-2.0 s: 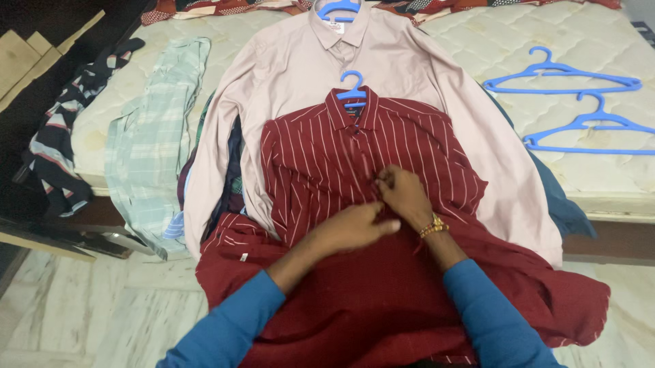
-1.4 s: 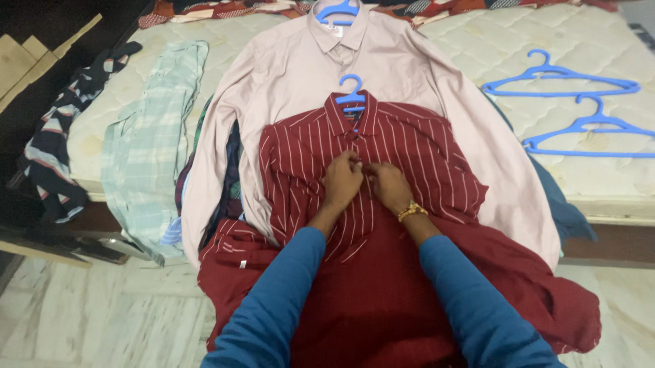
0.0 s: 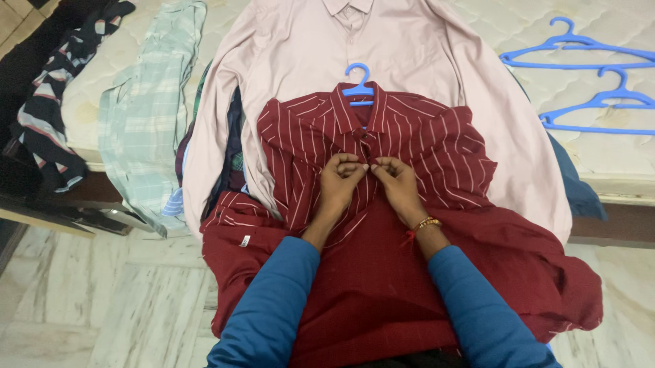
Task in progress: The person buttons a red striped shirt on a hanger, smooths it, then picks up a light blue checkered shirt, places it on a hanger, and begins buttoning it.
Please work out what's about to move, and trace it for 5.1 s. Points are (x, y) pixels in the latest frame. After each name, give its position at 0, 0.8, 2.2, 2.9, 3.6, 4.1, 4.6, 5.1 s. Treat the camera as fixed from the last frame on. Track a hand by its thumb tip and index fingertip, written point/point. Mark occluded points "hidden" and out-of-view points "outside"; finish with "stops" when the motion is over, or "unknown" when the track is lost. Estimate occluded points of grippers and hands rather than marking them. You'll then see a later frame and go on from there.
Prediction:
red striped shirt: (370, 215) (371, 216) (370, 219) (369, 209) (373, 190) (374, 188) (382, 203) (384, 208)
blue plastic hanger: (358, 90) (358, 90) (358, 90) (356, 82) (363, 55) (371, 57) (376, 62) (376, 62)
left hand: (363, 166)/(356, 157) (365, 172)/(365, 165) (360, 170)/(356, 164) (298, 139)/(304, 99) (307, 112)/(282, 82) (297, 105)/(274, 82) (370, 173)/(363, 168) (373, 176)/(370, 174)
right hand: (375, 168)/(374, 163) (376, 172)/(373, 169) (371, 171)/(365, 173) (420, 145)/(425, 100) (439, 109)/(460, 98) (425, 124)/(446, 100) (398, 177)/(401, 169) (399, 171)/(410, 167)

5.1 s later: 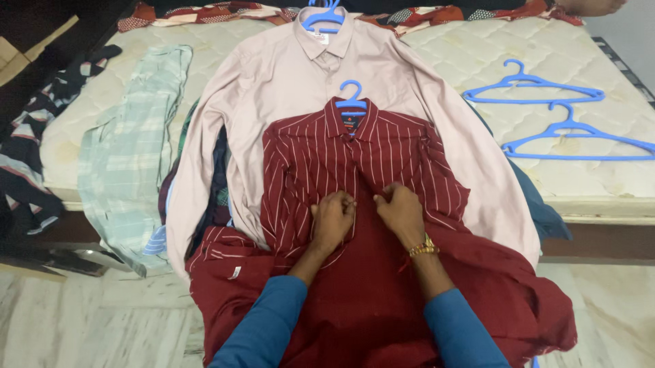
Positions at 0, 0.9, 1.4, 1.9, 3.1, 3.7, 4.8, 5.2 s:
right hand: (377, 198)/(386, 193) (367, 202)/(370, 196) (361, 201)/(361, 196) (361, 204)/(359, 197) (363, 205)/(359, 201) (362, 206)/(360, 202) (356, 206)/(356, 200) (362, 195)/(363, 196)

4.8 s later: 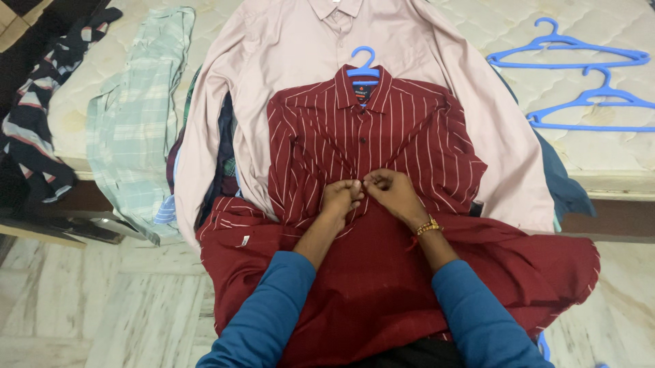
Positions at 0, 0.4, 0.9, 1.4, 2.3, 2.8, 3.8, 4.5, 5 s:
red striped shirt: (366, 213) (368, 211) (371, 208) (383, 203) (380, 210) (377, 210) (369, 203) stops
left hand: (359, 182)/(362, 184) (363, 177)/(363, 176) (357, 163)/(361, 162) (381, 161)/(383, 160) (357, 170)/(360, 171) (354, 172)/(358, 174) (347, 182)/(352, 176) (313, 168)/(316, 166) (345, 188)/(346, 182)
right hand: (367, 185)/(367, 179) (373, 174)/(374, 175) (473, 221)/(489, 210) (602, 237)/(615, 228) (510, 271)/(521, 238) (412, 283)/(437, 275) (347, 188)/(366, 178) (385, 178)/(384, 185) (382, 182)/(379, 189)

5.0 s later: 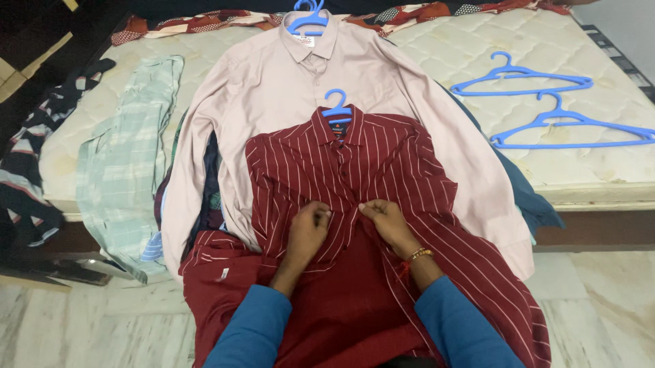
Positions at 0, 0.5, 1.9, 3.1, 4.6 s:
left hand: (326, 213)/(327, 207) (347, 246)/(347, 240) (339, 239)/(340, 227) (351, 243)/(346, 232) (355, 246)/(349, 233)
right hand: (361, 206)/(359, 213) (361, 229)/(365, 216) (362, 249)/(367, 250) (364, 245)/(360, 244) (365, 246)/(362, 250)

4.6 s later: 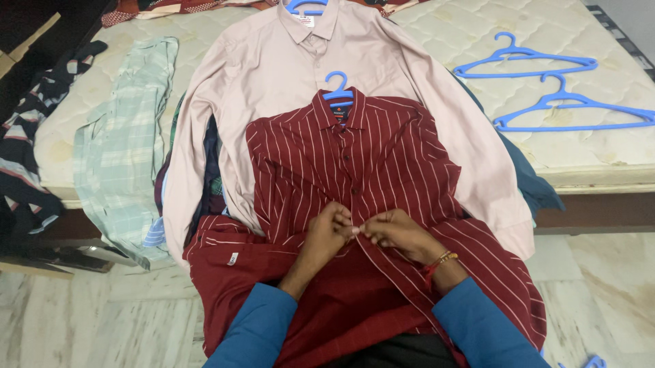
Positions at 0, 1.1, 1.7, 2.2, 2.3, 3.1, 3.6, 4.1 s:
red striped shirt: (356, 209) (358, 220) (355, 194) (350, 171) (356, 168) (335, 154) (329, 148) (324, 138)
blue plastic hanger: (338, 94) (340, 94) (336, 30) (352, 18) (342, 4) (316, 5) (302, 9) (303, 11)
left hand: (357, 229)/(351, 216) (270, 148)/(267, 118) (246, 93)/(251, 105) (193, 38)/(213, 50) (204, 21)/(214, 34) (235, 56)/(218, 58) (231, 65)/(216, 66) (299, 148)/(285, 133)
right hand: (367, 229)/(364, 233) (407, 135)/(406, 108) (420, 82)/(430, 52) (453, 62)/(446, 47) (445, 58)/(440, 37) (399, 55)/(405, 40) (380, 54)/(399, 53) (344, 119)/(351, 107)

